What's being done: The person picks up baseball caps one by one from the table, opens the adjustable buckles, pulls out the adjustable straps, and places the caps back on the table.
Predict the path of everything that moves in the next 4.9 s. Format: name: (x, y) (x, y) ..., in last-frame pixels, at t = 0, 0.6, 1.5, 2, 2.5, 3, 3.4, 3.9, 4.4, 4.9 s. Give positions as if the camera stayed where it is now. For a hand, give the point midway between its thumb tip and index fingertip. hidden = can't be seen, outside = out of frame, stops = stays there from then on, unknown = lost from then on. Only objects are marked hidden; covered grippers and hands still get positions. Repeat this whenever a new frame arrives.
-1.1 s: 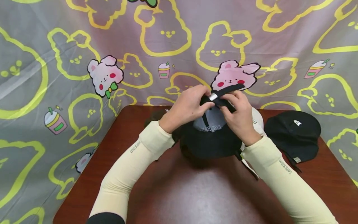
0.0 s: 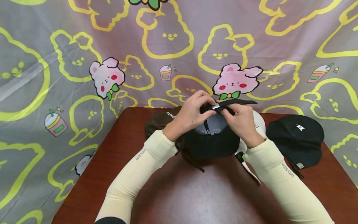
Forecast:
black baseball cap with grey lining: (212, 132) (210, 135) (211, 139) (210, 139) (209, 139) (210, 143) stops
left hand: (215, 109) (215, 111) (213, 107) (212, 107) (210, 102) (215, 105) (215, 112) (217, 112) (216, 112) (218, 109)
right hand: (220, 105) (218, 107) (217, 109) (217, 112) (215, 113) (215, 113) (218, 112) stops

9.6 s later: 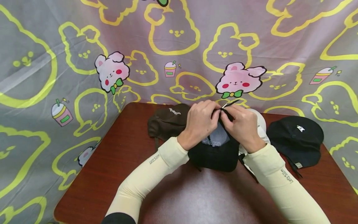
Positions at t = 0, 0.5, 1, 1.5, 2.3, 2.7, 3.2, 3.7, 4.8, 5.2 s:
black baseball cap with grey lining: (214, 141) (213, 141) (212, 143) (212, 144) (211, 145) (212, 146) (211, 146) (209, 144) (209, 146) (203, 143)
left hand: (219, 109) (219, 109) (217, 111) (218, 111) (216, 113) (217, 112) (215, 113) (209, 105) (218, 115) (208, 111)
right hand: (223, 111) (222, 112) (221, 113) (221, 113) (222, 114) (221, 115) (220, 114) (222, 111) (223, 117) (231, 122)

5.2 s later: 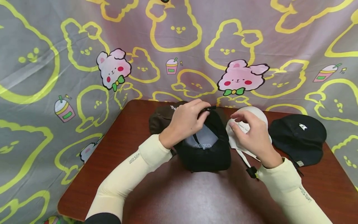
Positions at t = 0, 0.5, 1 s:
black baseball cap with grey lining: (204, 141) (173, 123) (126, 80)
left hand: (209, 109) (169, 86) (125, 56)
right hand: (233, 120) (240, 129) (237, 134)

